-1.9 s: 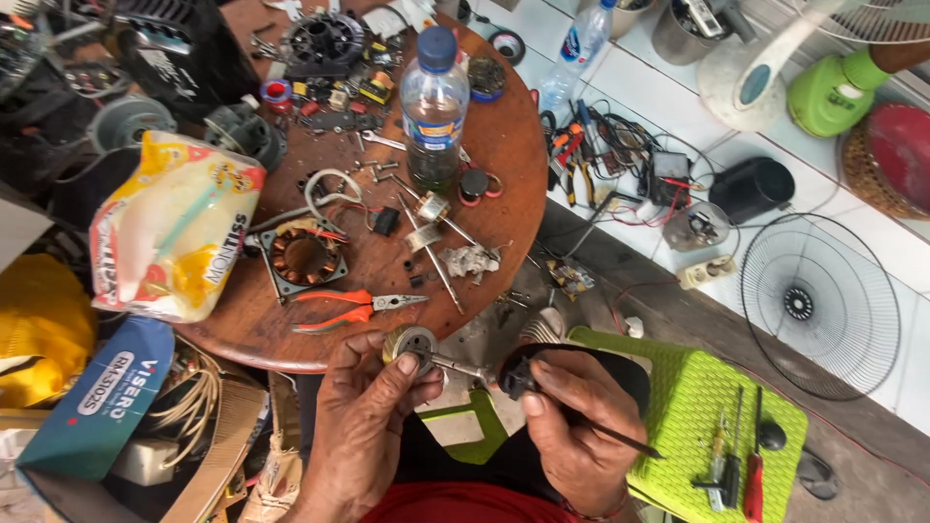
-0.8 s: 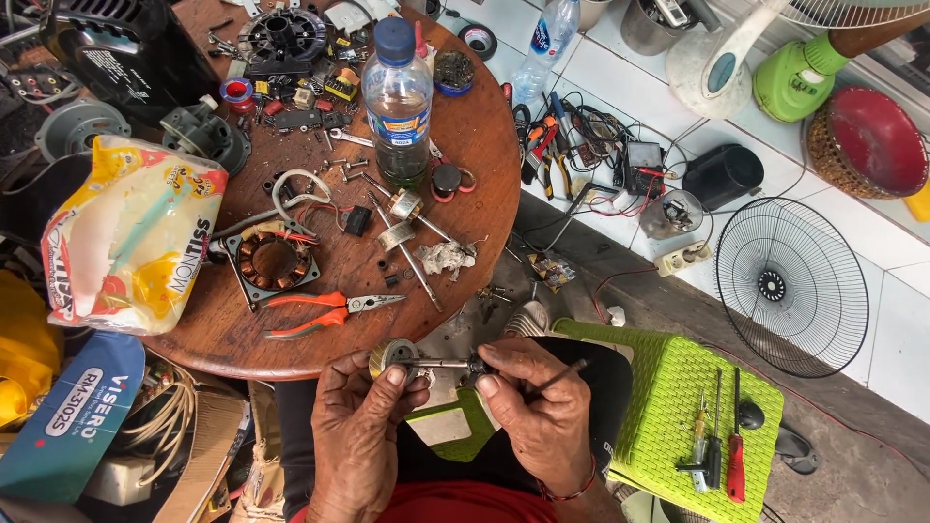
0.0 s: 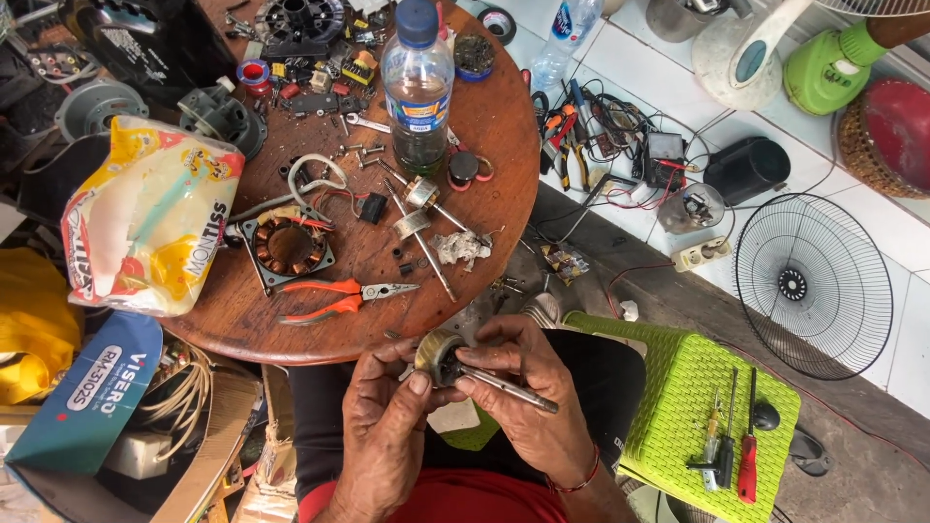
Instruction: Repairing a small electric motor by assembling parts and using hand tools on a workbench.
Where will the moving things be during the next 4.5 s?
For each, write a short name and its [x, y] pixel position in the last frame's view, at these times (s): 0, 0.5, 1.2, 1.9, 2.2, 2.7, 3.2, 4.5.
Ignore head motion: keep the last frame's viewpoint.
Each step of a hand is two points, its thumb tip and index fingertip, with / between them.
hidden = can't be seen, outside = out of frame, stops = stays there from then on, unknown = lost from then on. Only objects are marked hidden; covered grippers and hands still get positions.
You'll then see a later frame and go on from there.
metal motor rotor with shaft: [439, 357] [429, 342] [421, 328] [419, 346] [419, 352] [440, 336] [380, 287] [322, 244]
black plastic shaft collar: [452, 363] [440, 344] [441, 335] [438, 351] [439, 357] [461, 342] [400, 292] [332, 246]
thin file with yellow handle: [501, 384] [514, 362] [530, 335] [519, 356] [518, 363] hidden hidden [363, 279]
square stator with copper coils: [288, 245] [288, 245] [288, 245] [288, 245] [288, 245] [288, 245] [289, 239] [307, 240]
left hand: [420, 378]/[420, 349] [410, 357]/[403, 336] [359, 346]/[333, 300] [362, 346]/[354, 327] [383, 360]/[354, 327] [243, 314]/[239, 299] [273, 246]/[251, 248] [314, 263]/[282, 238]
right hand: [466, 383]/[460, 356] [506, 376]/[502, 328] [495, 343]/[482, 347] [471, 369]/[466, 352] [472, 371]/[466, 361] [491, 363]/[486, 350] [429, 310]/[425, 303] [355, 264]/[361, 257]

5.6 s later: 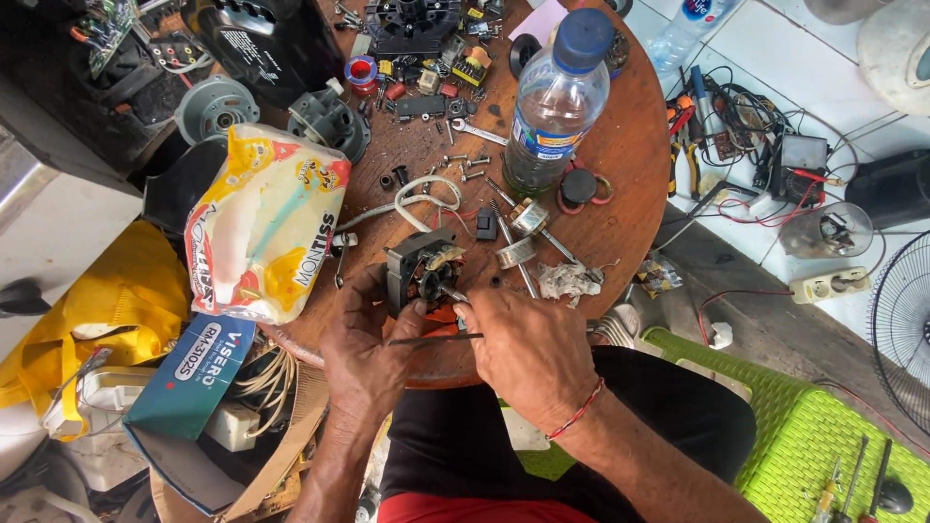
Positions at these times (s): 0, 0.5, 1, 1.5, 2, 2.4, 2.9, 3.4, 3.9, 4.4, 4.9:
metal motor rotor with shaft: [433, 285] [440, 283] [433, 283] [441, 290] [450, 295] [441, 291] stops
thin file with yellow handle: [458, 337] [483, 316] [480, 334] [586, 284] [599, 281] [492, 346] [489, 342] [493, 360] stops
right hand: [460, 311]/[479, 318] [472, 295]/[491, 314] [467, 296]/[494, 318] [497, 299]/[502, 319] [499, 294]/[498, 309] [478, 318]/[517, 331] [482, 309]/[518, 317] [488, 316]/[517, 320] [479, 317]/[520, 331] [474, 318]/[523, 341] [471, 321]/[518, 340]

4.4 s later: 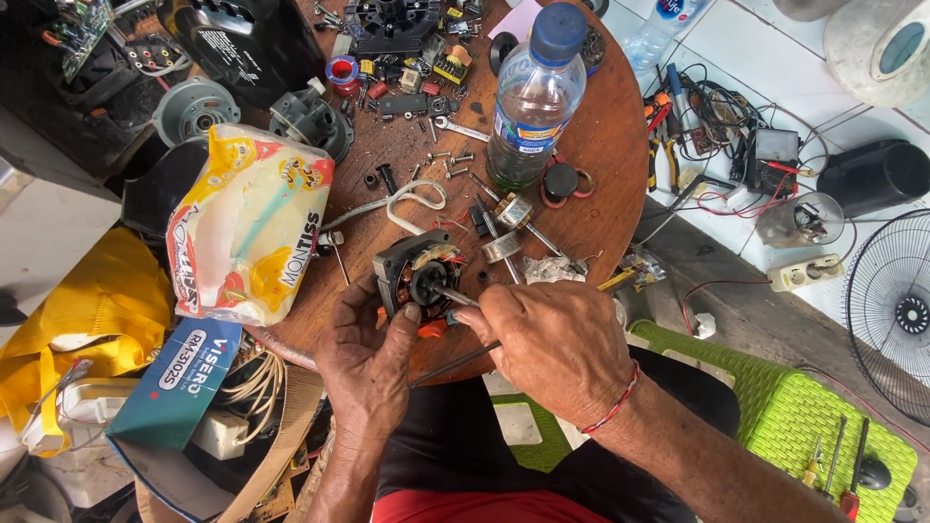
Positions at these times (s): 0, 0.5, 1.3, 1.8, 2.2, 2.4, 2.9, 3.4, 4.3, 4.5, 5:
metal motor rotor with shaft: [429, 283] [427, 286] [425, 287] [421, 292] [461, 300] [454, 298] [437, 296] [424, 279] [401, 249] stops
black plastic shaft collar: [432, 285] [430, 288] [428, 290] [424, 293] [432, 297] [435, 298] [442, 300] [429, 283] [404, 251] stops
thin file with yellow handle: [480, 352] [477, 356] [475, 357] [479, 352] [508, 351] [494, 347] [486, 339] [640, 300] hidden hidden [560, 125]
square stator with copper coils: [416, 275] [416, 278] [414, 279] [411, 281] [437, 287] [432, 288] [426, 285] [409, 274] [383, 248] stops
left hand: [409, 310]/[382, 276] [410, 312]/[383, 276] [409, 315]/[380, 278] [407, 317]/[380, 282] [424, 343]/[390, 313] [419, 341]/[384, 313] [420, 326]/[390, 292] [414, 306]/[378, 275] [382, 263]/[351, 232] [380, 263]/[349, 229] [404, 279]/[346, 239]
right hand: [460, 310]/[509, 331] [457, 312]/[503, 329] [458, 312]/[500, 327] [463, 313]/[504, 334] [493, 337]/[494, 309] [472, 332]/[476, 307] [469, 318]/[472, 311] [620, 268]/[613, 253] [567, 141]/[560, 143] [563, 136]/[557, 135] [571, 141]/[569, 139]

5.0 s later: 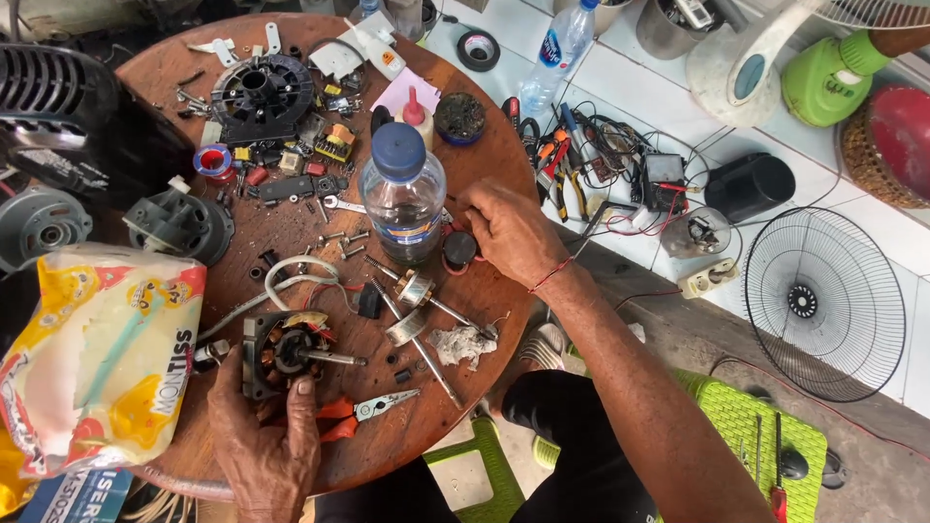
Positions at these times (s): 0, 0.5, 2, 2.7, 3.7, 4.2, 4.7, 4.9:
thin file with yellow handle: [453, 199] [491, 217] stops
brass-tinted rotor with shaft: [414, 289] [414, 289] [410, 448] [374, 507] [570, 393] [506, 304] hidden hidden
slim silver rotor with shaft: [405, 328] [405, 328] [405, 328] [408, 330] [602, 369] [510, 287] hidden hidden
left hand: [306, 385]/[234, 352] [298, 387]/[229, 357] [373, 460]/[387, 453] [339, 498]/[345, 491] [568, 455]/[547, 415] unknown
right hand: [468, 212]/[466, 210] [440, 321]/[447, 300] [491, 499]/[480, 482] [434, 384]/[450, 375] [604, 418]/[584, 409] [520, 300]/[518, 297] [542, 329]/[535, 326] [599, 343]/[598, 327]

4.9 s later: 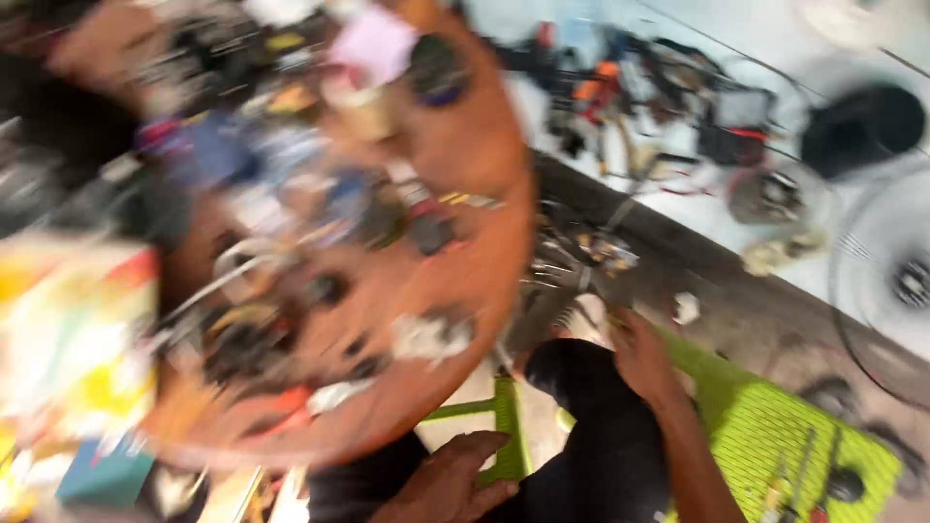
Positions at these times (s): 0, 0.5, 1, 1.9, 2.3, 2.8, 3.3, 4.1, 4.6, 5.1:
metal motor rotor with shaft: [250, 346] [250, 346] [250, 346] [250, 346] [250, 346] [250, 346] [250, 346] [319, 363] [408, 397] [529, 429]
black plastic shaft collar: [258, 343] [258, 343] [258, 343] [258, 343] [258, 343] [258, 343] [258, 343] [343, 366] [434, 408] hidden
square stator with copper coils: [240, 343] [240, 343] [240, 343] [240, 343] [240, 343] [240, 343] [240, 343] [232, 344] [215, 354] [213, 358]
small black bushing: [368, 366] [368, 366] [368, 366] [397, 361] hidden hidden hidden hidden hidden hidden
left hand: [513, 488]/[508, 438] [285, 509]/[265, 470] outside/[265, 508] [314, 434]/[301, 408] [318, 428]/[297, 405] [311, 432]/[282, 406] [240, 443]/[179, 409] [237, 382]/[189, 357] [229, 403]/[169, 367] [263, 416]/[227, 407]
right hand: [611, 330]/[614, 311] [604, 491]/[638, 458] [396, 398]/[364, 376] [395, 377]/[394, 358] [566, 301]/[571, 297] [607, 244]/[611, 236] [271, 411]/[286, 347] [342, 388]/[347, 371] [433, 435]/[436, 407] [553, 467]/[554, 447]

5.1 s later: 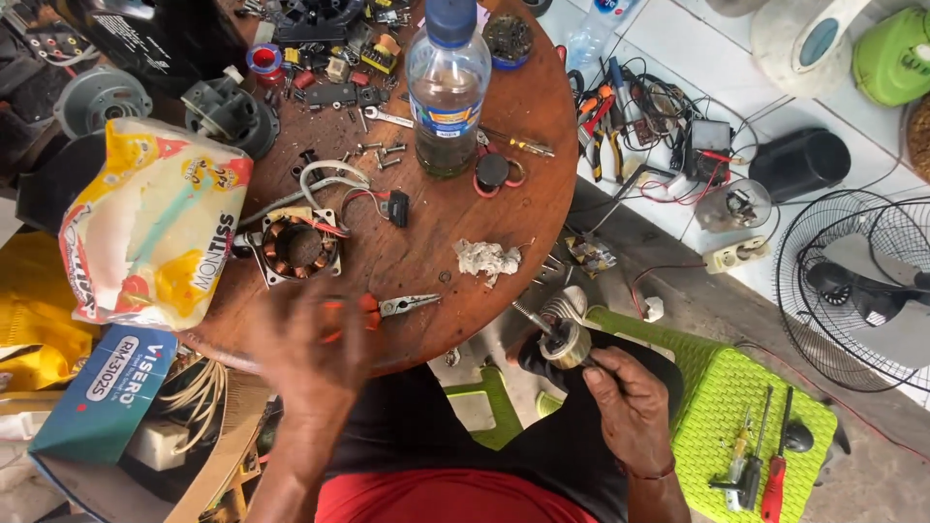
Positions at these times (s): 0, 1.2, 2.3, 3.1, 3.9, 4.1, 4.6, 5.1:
metal motor rotor with shaft: [565, 344] [496, 343] [492, 367] [491, 375] [489, 372] [483, 372] [473, 378] [493, 350]
black plastic shaft collar: hidden [515, 363] [517, 381] [516, 383] [515, 380] [508, 381] [499, 388] [508, 372]
left hand: [352, 292]/[329, 273] [413, 300]/[414, 284] [412, 366]/[414, 342] [429, 383]/[434, 375] [424, 369]/[434, 361] [432, 373]/[433, 371] [443, 388]/[458, 364] [268, 282]/[253, 271]
right hand: [589, 372]/[588, 357] [524, 377]/[516, 366] [528, 388]/[523, 374] [532, 396]/[526, 380] [528, 395]/[522, 386] [524, 393]/[516, 386] [512, 400]/[507, 389] [515, 376]/[507, 373]

